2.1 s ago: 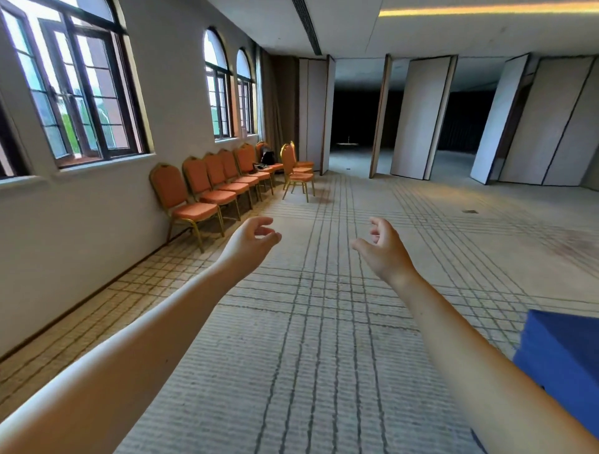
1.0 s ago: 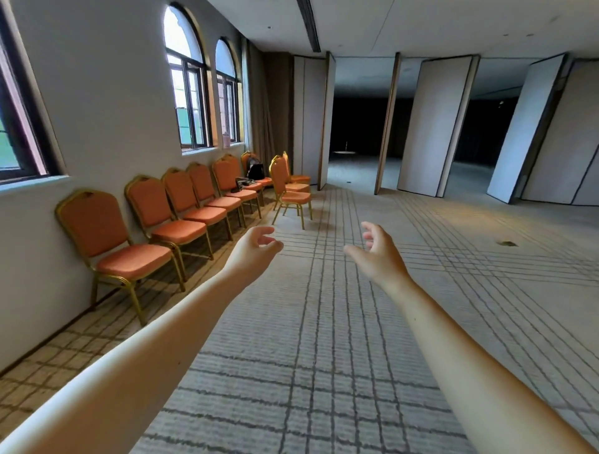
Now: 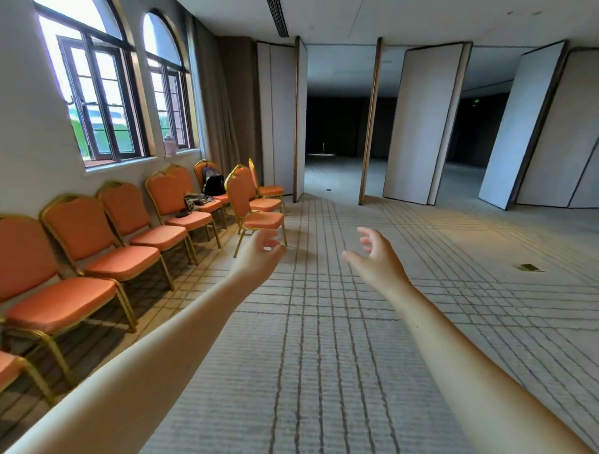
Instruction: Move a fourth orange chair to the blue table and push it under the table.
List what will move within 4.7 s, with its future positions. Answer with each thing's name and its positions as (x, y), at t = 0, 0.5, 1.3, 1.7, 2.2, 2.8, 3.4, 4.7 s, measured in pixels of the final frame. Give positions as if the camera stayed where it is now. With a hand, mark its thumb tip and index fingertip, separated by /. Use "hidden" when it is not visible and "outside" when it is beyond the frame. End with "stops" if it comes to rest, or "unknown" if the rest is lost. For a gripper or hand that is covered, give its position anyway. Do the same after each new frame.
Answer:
left hand: (285, 242)/(279, 230) (294, 189)/(290, 185) (298, 164)/(295, 162) (297, 164)/(294, 163) (289, 162)/(287, 161) (278, 168)/(275, 169) (263, 175)/(259, 177) (272, 209)/(275, 212)
right hand: (343, 248)/(357, 224) (322, 190)/(328, 180) (314, 164)/(318, 159) (311, 163)/(313, 160) (300, 163)/(301, 161) (286, 167)/(284, 166) (268, 172)/(264, 172) (253, 206)/(249, 209)

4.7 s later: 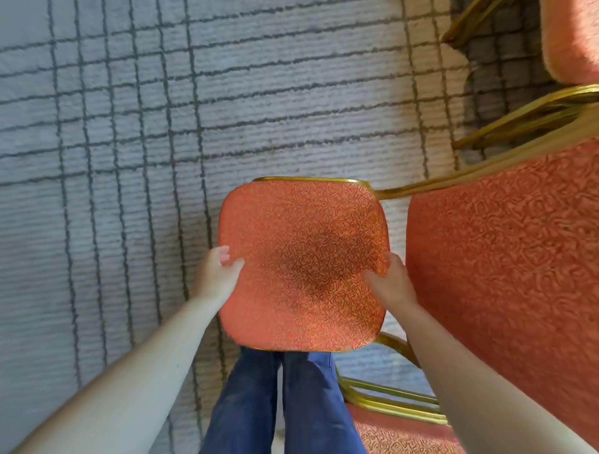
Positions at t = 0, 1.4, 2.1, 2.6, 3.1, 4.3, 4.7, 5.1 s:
orange chair with gold frame: (316, 264) (310, 248) (301, 249) (253, 242) (193, 192) outside outside outside
left hand: (243, 259)/(230, 250) (232, 240)/(228, 246) (202, 232)/(198, 241) outside/(44, 195) outside outside outside outside
right hand: (364, 274)/(374, 257) (367, 241)/(367, 250) (366, 232)/(369, 246) (395, 157)/(389, 198) (328, 9)/(352, 114) outside outside outside

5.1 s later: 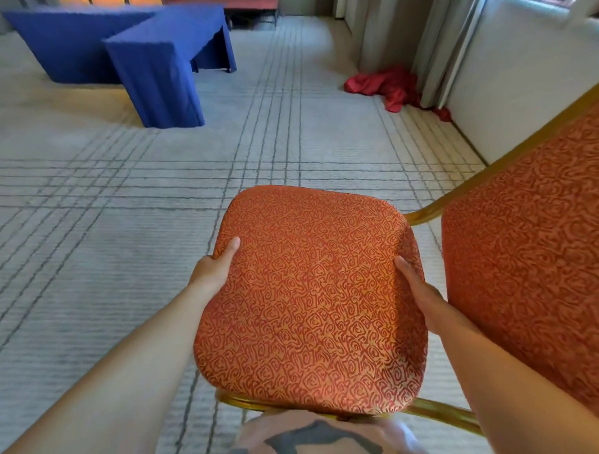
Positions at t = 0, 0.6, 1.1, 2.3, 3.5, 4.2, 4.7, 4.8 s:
orange chair with gold frame: (328, 296) (311, 180) (284, 116) (249, 56) (246, 32) (244, 18) (243, 12) (242, 12)
left hand: (237, 235)/(224, 261) (254, 130)/(244, 159) (237, 73)/(232, 94) (216, 25)/(215, 42) (222, 7)/(221, 22) outside/(220, 10) outside/(222, 5) outside/(221, 5)
right hand: (395, 252)/(387, 266) (347, 132)/(348, 161) (309, 77)/(314, 103) (262, 25)/(267, 45) (255, 6)/(259, 23) outside/(255, 9) stops

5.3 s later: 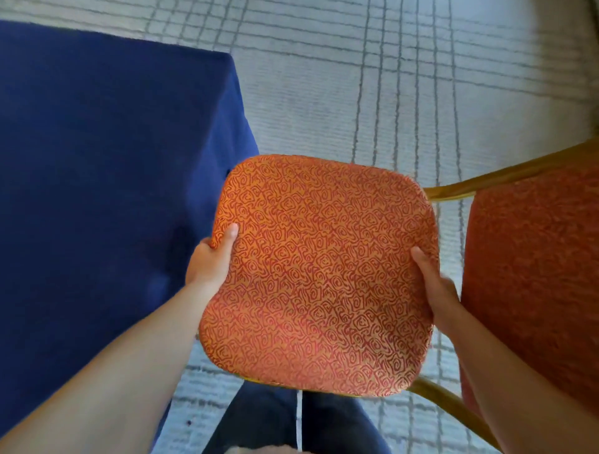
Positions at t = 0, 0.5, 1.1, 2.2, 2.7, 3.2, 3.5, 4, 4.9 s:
orange chair with gold frame: (335, 273) (327, 256) (325, 256) (357, 264) stops
left hand: (233, 221)/(229, 246) (263, 220)/(257, 238) (266, 232)/(259, 244) (306, 230)/(290, 223) (357, 216)/(339, 208) (418, 240)/(409, 239) (450, 263)/(434, 259) (480, 298)/(439, 299) (433, 309)/(425, 321)
right hand: (411, 247)/(404, 262) (378, 244)/(378, 254) (369, 249)/(369, 259) (378, 256)/(396, 245) (444, 237)/(459, 211) (479, 240)/(469, 196) (508, 248)/(486, 197) (531, 255)/(494, 212) (457, 212)/(435, 201)

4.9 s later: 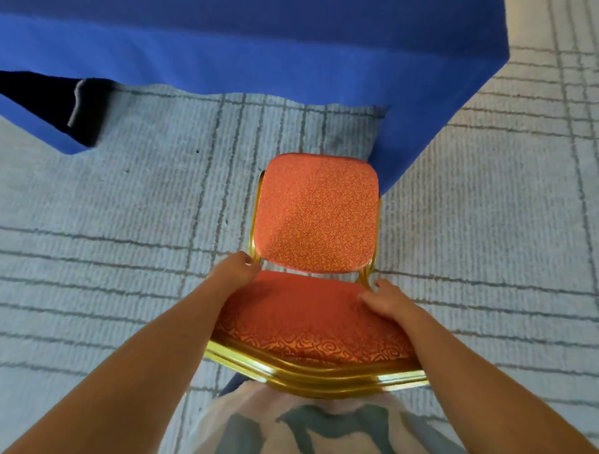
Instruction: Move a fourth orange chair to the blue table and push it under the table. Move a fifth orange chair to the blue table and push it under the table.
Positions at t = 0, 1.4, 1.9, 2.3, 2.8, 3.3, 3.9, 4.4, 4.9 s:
orange chair with gold frame: (315, 249) (314, 202) (327, 132) (334, 120) (331, 112) (311, 95) (311, 95) (311, 95) hidden
left hand: (261, 264)/(252, 264) (263, 228)/(243, 247) (283, 129)/(264, 153) (295, 83)/(269, 108) (293, 74)/(268, 90) (281, 29)/(272, 42) outside outside unknown
right hand: (360, 295)/(374, 284) (370, 234)/(386, 258) (378, 139)/(384, 165) (379, 102)/(387, 119) (374, 88)/(377, 98) (340, 29)/(355, 36) outside outside outside

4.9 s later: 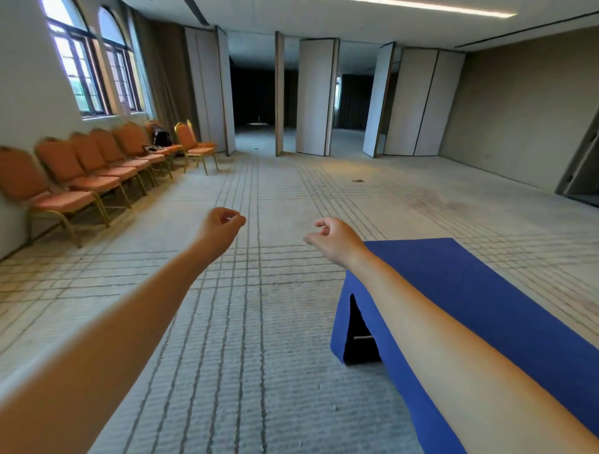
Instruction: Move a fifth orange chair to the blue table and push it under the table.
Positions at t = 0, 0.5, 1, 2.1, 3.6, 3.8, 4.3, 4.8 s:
left hand: (242, 217)/(240, 218) (203, 174)/(202, 176) (190, 152)/(188, 155) (190, 127)/(187, 129) (206, 119)/(205, 121) (209, 120)/(208, 121) (213, 118)/(211, 119) (210, 114)/(210, 115)
right hand: (303, 235)/(314, 224) (249, 184)/(256, 177) (224, 155)/(231, 151) (215, 131)/(219, 128) (224, 121)/(227, 120) (226, 121)/(229, 120) (227, 118)/(229, 117) (224, 116)/(225, 115)

